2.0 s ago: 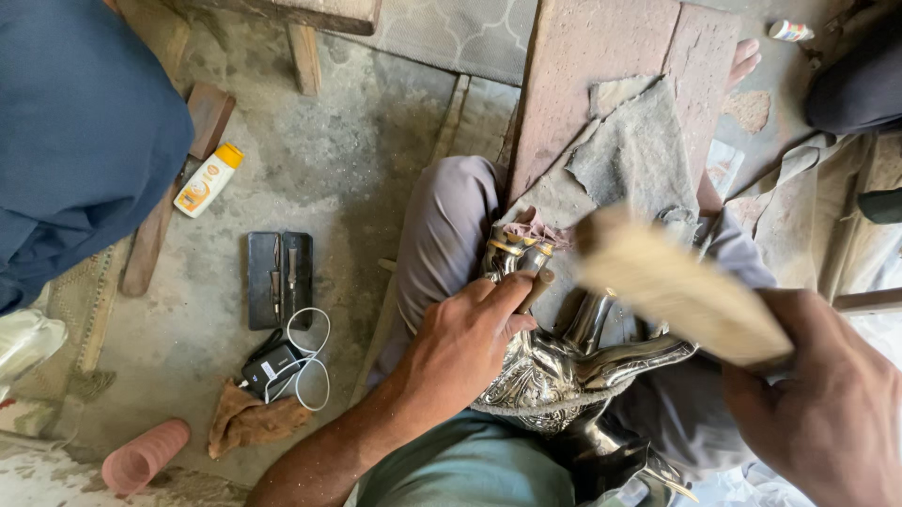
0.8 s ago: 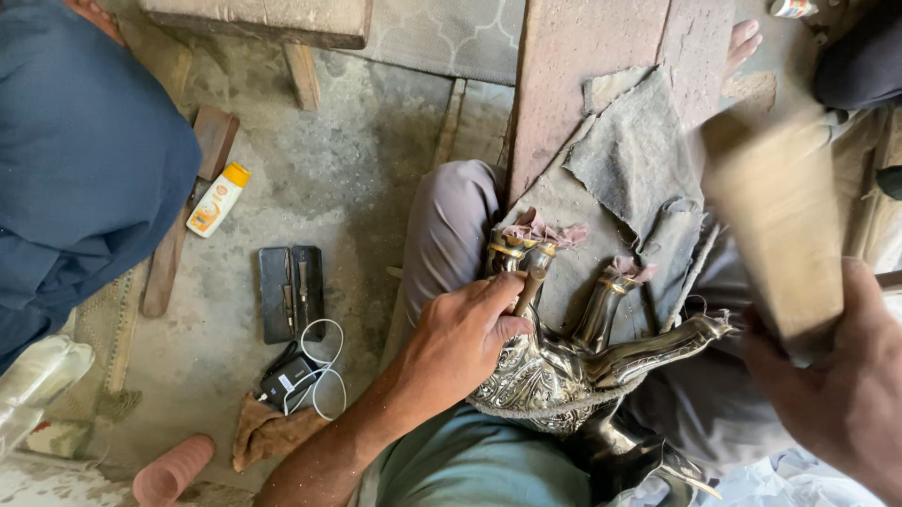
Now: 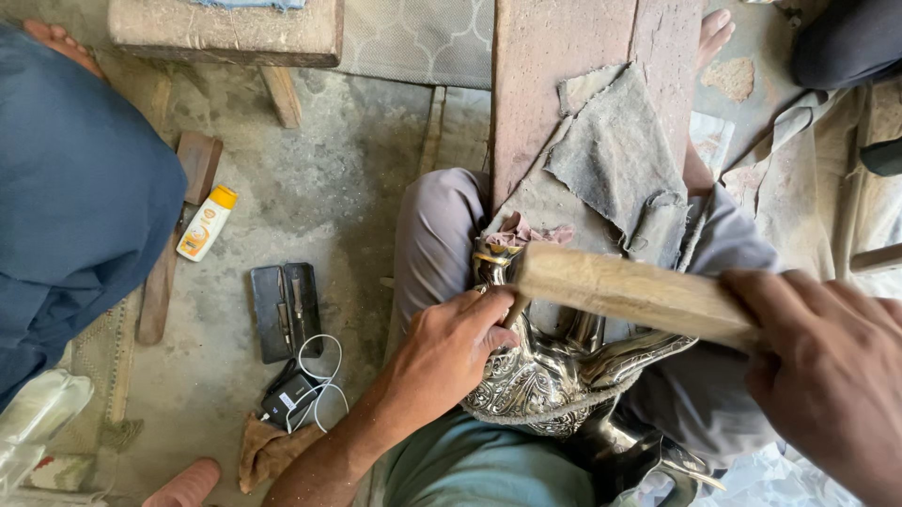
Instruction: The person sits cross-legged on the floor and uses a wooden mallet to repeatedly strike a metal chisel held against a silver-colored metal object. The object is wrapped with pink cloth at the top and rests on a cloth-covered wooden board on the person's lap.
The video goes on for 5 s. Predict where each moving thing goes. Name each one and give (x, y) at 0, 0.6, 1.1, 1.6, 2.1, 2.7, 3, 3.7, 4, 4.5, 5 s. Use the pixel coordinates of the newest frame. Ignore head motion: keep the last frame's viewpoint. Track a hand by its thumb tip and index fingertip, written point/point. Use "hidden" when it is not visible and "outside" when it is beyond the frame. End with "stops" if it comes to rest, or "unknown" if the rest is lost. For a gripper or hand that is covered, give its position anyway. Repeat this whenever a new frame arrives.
wooden mallet: (648, 296) (817, 287) (726, 300) (668, 343) (722, 367) (700, 343) (670, 331) (626, 315) (696, 358) (739, 396) (623, 366)
metal chisel: (516, 308) (523, 303) (536, 309) (540, 314) (527, 319) (503, 305) (505, 306) (506, 300) (471, 278) (421, 281) (375, 281)
silver elephant statue: (547, 383) (547, 383) (547, 383) (547, 383) (547, 383) (547, 383) (547, 383) (547, 383) (547, 383) (547, 383) (514, 396)
left hand: (514, 335)/(511, 301) (524, 329)/(527, 294) (528, 336)/(542, 297) (522, 339)/(545, 298) (506, 339)/(538, 305) (503, 336)/(510, 300) (504, 336)/(509, 293) (513, 327)/(509, 282) (487, 305)/(482, 281) (452, 312)/(441, 291) (389, 301)/(398, 304)
right hand: (740, 350)/(756, 270) (723, 354)/(737, 309) (757, 368)/(807, 320) (731, 418)/(757, 366) (699, 423)/(753, 385) (709, 396)/(756, 354) (698, 390)/(745, 346) (692, 376)/(715, 321) (671, 421)/(714, 404) (676, 422)/(706, 424) (579, 417)/(587, 392)

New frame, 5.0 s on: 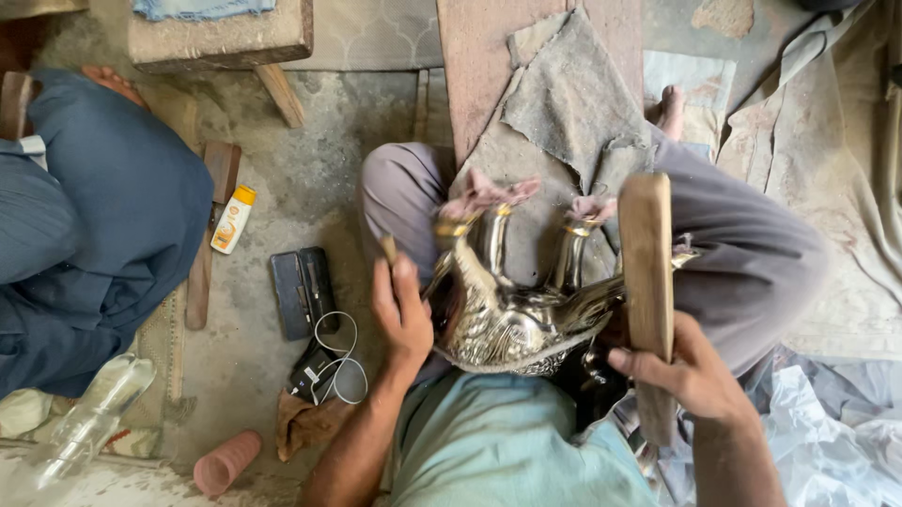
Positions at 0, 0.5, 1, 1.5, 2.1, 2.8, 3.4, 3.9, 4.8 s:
wooden mallet: (648, 303) (698, 270) (827, 294) (807, 293) (777, 193) (660, 198) (708, 223) (719, 263) (659, 331)
metal chisel: (390, 252) (438, 143) (446, 141) (462, 144) (580, 155) (586, 169) (611, 181) (619, 193) (626, 218)
silver elephant statue: (519, 327) (559, 267) (576, 279) stops
left hand: (405, 267)/(416, 271) (444, 154)/(455, 174) (456, 148)/(460, 164) (473, 148)/(468, 146) (589, 186)/(581, 140) (583, 202)/(584, 163) (587, 208)/(597, 178) (596, 213)/(600, 188) (601, 231)/(629, 206)
right hand: (608, 358)/(618, 336) (662, 312)/(657, 294) (764, 313)/(771, 329) (745, 312)/(750, 320) (727, 286)/(755, 262) (719, 266)/(732, 240) (699, 297)/(723, 289) (699, 329)/(727, 321) (683, 424)/(712, 384)

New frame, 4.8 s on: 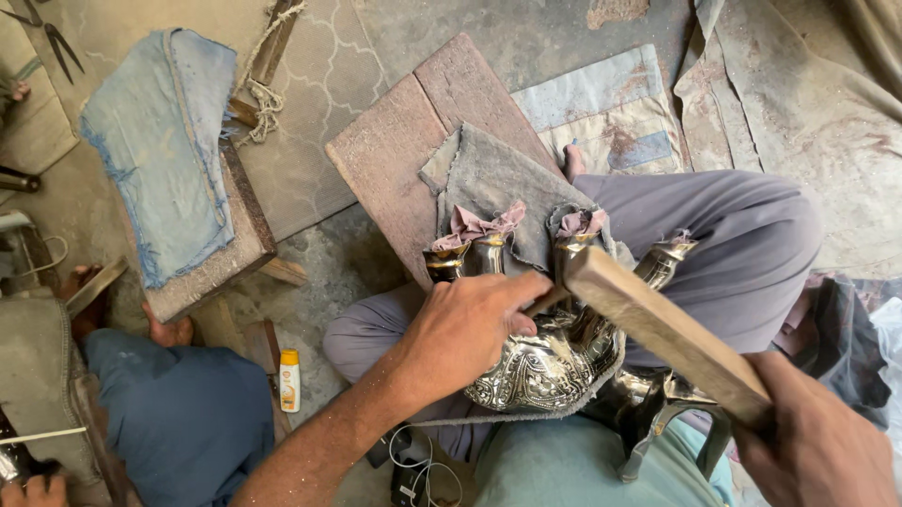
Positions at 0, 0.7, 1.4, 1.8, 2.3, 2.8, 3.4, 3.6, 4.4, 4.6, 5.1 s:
wooden mallet: (674, 338) (730, 342) (693, 364) (729, 368) (751, 371) (858, 357) (830, 353) (762, 332) (762, 187) (770, 139) (668, 130)
metal chisel: (547, 300) (552, 312) (545, 334) (548, 335) (549, 340) (555, 343) (547, 348) (538, 345) (491, 277) (494, 267) (502, 264)
left hand: (531, 321)/(544, 290) (520, 323)/(553, 297) (510, 329)/(555, 317) (507, 334)/(556, 317) (502, 342)/(553, 326) (504, 343)/(554, 329) (503, 349)/(547, 330) (496, 349)/(539, 330) (511, 301)/(482, 260) (514, 292)/(488, 259) (516, 294)/(493, 261)
right hand: (741, 429)/(751, 375) (726, 417)/(752, 386) (735, 438)/(753, 396) (745, 424)/(777, 391) (753, 416)/(786, 393) (771, 386)/(780, 371) (741, 369)/(740, 361) (755, 373)/(755, 365) (738, 294)/(773, 262) (710, 235)/(764, 177) (713, 236)/(728, 186)

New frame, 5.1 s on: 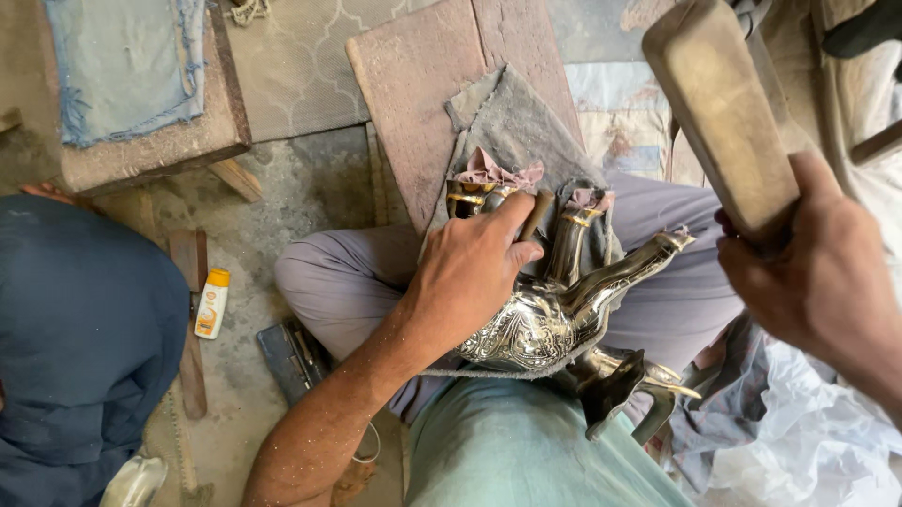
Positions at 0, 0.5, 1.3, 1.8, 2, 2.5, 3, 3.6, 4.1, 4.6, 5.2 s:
wooden mallet: (726, 127) (685, 218) (691, 228) (733, 184) (684, 215) (769, 173) (751, 195) (717, 245) (799, 219) (690, 279) (705, 292)
metal chisel: (536, 215) (536, 231) (541, 240) (545, 236) (548, 242) (550, 248) (556, 253) (557, 268) (570, 272) (575, 287) (581, 291)
left hand: (541, 249)/(527, 211) (544, 257)/(529, 231) (549, 264)/(538, 230) (548, 272)/(537, 235) (547, 271)/(544, 235) (548, 281)/(545, 240) (551, 285)/(550, 244) (550, 297)/(554, 256) (556, 299)/(566, 261) (558, 304)/(573, 274) (554, 304)/(575, 275)
right hand: (736, 237)/(762, 194) (751, 235)/(731, 218) (754, 250)/(734, 227) (721, 251)/(732, 208) (720, 259)/(721, 213) (697, 260)/(724, 234) (711, 248)/(734, 218) (710, 278)/(718, 256) (696, 280)/(704, 268) (700, 292)/(708, 272) (706, 304)/(716, 293)

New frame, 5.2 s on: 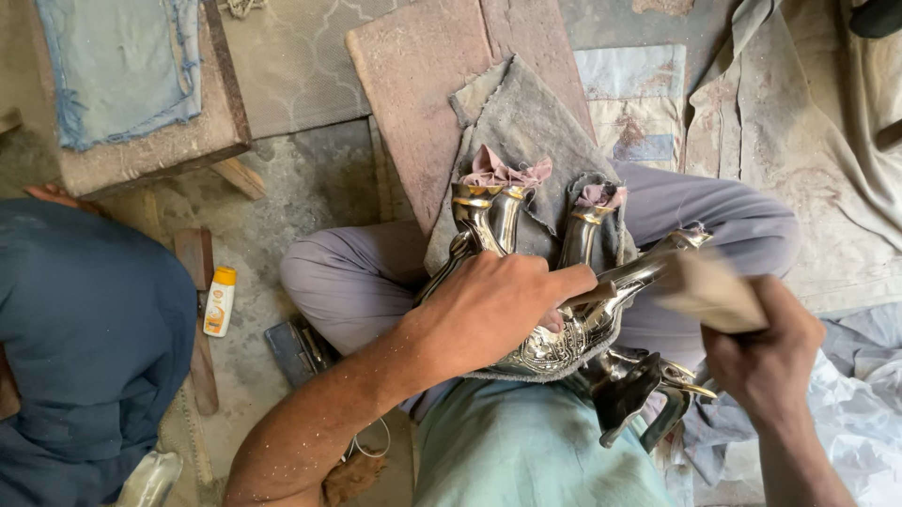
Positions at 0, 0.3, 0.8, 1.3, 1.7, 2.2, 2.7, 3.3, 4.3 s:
wooden mallet: (712, 293) (700, 291) (618, 189) (673, 201) (708, 208) (743, 216) (756, 187) (769, 175) (478, 206)
metal chisel: (586, 296) (565, 254) (359, 347) (310, 434) (322, 416) (337, 395) (351, 374) (364, 322) (432, 303)
black power bank with white cable: hidden hidden outside outside outside (304, 433) hidden hidden hidden
left hand: (559, 309)/(580, 279) (542, 291)/(555, 255) (389, 345)/(370, 341) (319, 441)/(304, 424) (346, 433)/(324, 409) (363, 361)/(364, 351) (373, 368)/(346, 360) (396, 327)/(362, 304) (458, 310)/(440, 289)
right hand: (713, 305)/(723, 295) (715, 323)/(733, 291) (597, 282)/(623, 220) (689, 228)/(702, 216) (718, 197)/(723, 209) (701, 229)/(727, 196) (714, 234)/(745, 219) (721, 236)/(741, 213) (603, 229)/(585, 188)

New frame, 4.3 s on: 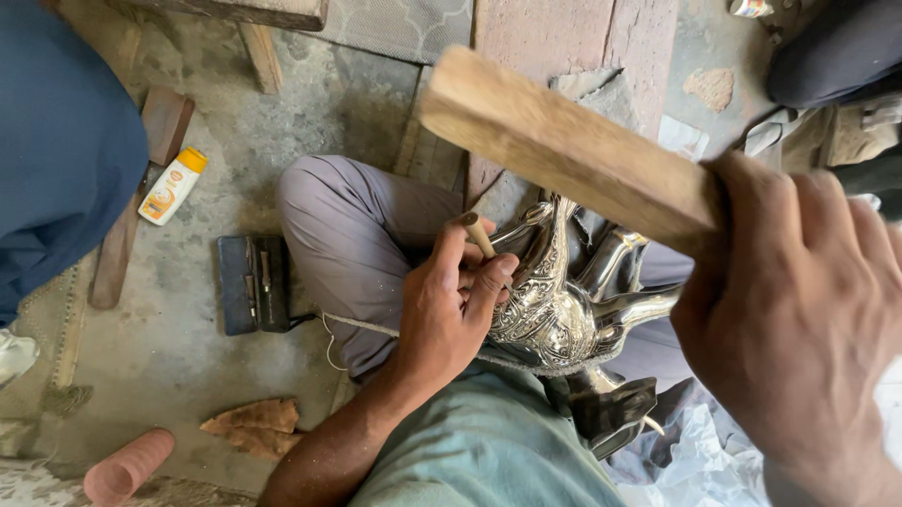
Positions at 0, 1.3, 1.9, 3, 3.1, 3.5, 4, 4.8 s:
wooden mallet: (606, 162) (592, 238) (585, 261) (633, 310) (595, 349) (674, 352) (730, 369) (758, 337)
metal chisel: (482, 242) (475, 264) hidden hidden (437, 303) (444, 309) (433, 328) (481, 264)
left hand: (510, 259)/(494, 233) (503, 272)/(491, 261) (505, 284)/(496, 276) (487, 301)/(489, 289) (487, 288)/(459, 306) (487, 305)/(490, 301) (483, 288)/(457, 297) (440, 294)/(441, 282)
right hand: (725, 229)/(736, 185) (641, 234)/(647, 214) (651, 242)/(663, 224) (652, 285)/(693, 284) (644, 312)/(671, 292) (674, 321)/(691, 306) (695, 337)/(729, 355) (747, 303)/(804, 294)

